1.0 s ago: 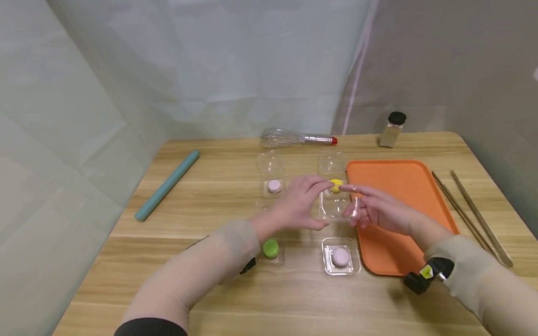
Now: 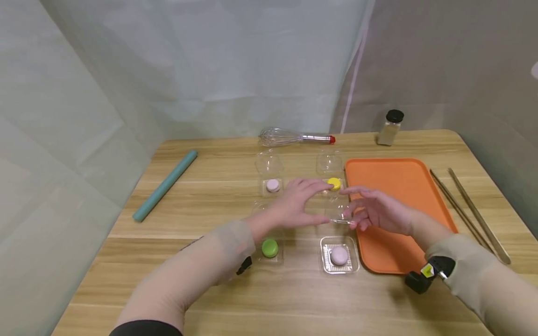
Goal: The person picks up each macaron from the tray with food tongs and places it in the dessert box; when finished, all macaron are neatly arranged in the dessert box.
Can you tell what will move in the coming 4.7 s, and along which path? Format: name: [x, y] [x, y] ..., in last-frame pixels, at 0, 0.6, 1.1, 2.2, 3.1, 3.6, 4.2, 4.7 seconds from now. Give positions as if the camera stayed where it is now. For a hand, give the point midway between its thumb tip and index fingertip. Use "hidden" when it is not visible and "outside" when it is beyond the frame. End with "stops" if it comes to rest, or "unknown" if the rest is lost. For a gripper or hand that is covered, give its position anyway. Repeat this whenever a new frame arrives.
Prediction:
clear plastic domed lid: [339, 208] [341, 206] [340, 216] [340, 252] [339, 244] stops
left hand: [324, 204] [330, 205] [329, 217] [323, 255] [324, 247] [325, 248] [324, 241] [268, 216]
right hand: [340, 195] [342, 206] [344, 218] [340, 257] [337, 252] [337, 250] [339, 245] [314, 218]

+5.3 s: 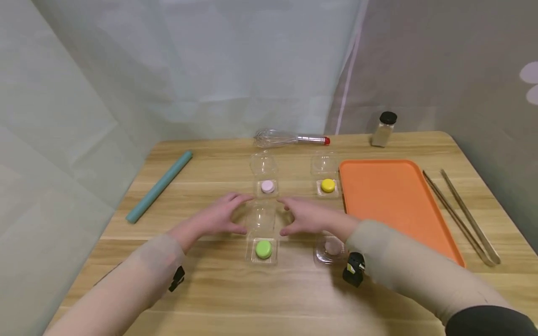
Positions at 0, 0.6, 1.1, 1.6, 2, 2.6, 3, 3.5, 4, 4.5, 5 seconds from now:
clear plastic domed lid: [261, 218] [265, 212] [265, 205] [265, 204] [265, 205] [264, 206] [264, 211] [264, 225] [262, 244] stops
left hand: [241, 215] [247, 211] [247, 206] [247, 203] [247, 206] [249, 204] [251, 205] [251, 224] [248, 246] [249, 253] [249, 254]
right hand: [270, 215] [266, 208] [266, 203] [265, 187] [263, 187] [261, 196] [262, 204] [261, 224] [258, 245] [259, 251] [258, 254]

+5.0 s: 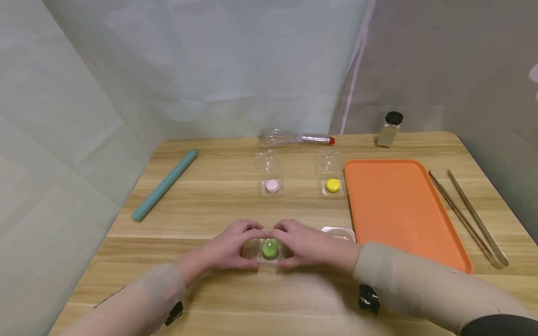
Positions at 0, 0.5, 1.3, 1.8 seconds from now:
left hand: [254, 254] [254, 252] [253, 250] [240, 213]
right hand: [263, 253] [264, 252] [264, 250] [300, 216]

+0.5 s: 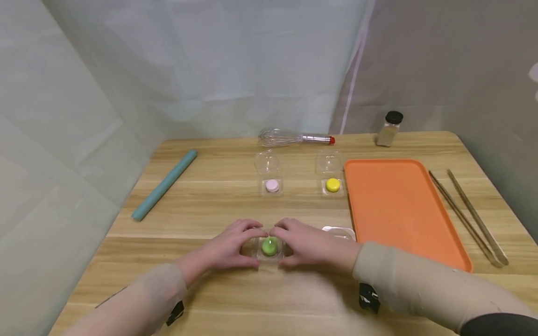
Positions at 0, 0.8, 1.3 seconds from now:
left hand: [254, 252] [253, 250] [240, 213]
right hand: [264, 252] [264, 249] [300, 215]

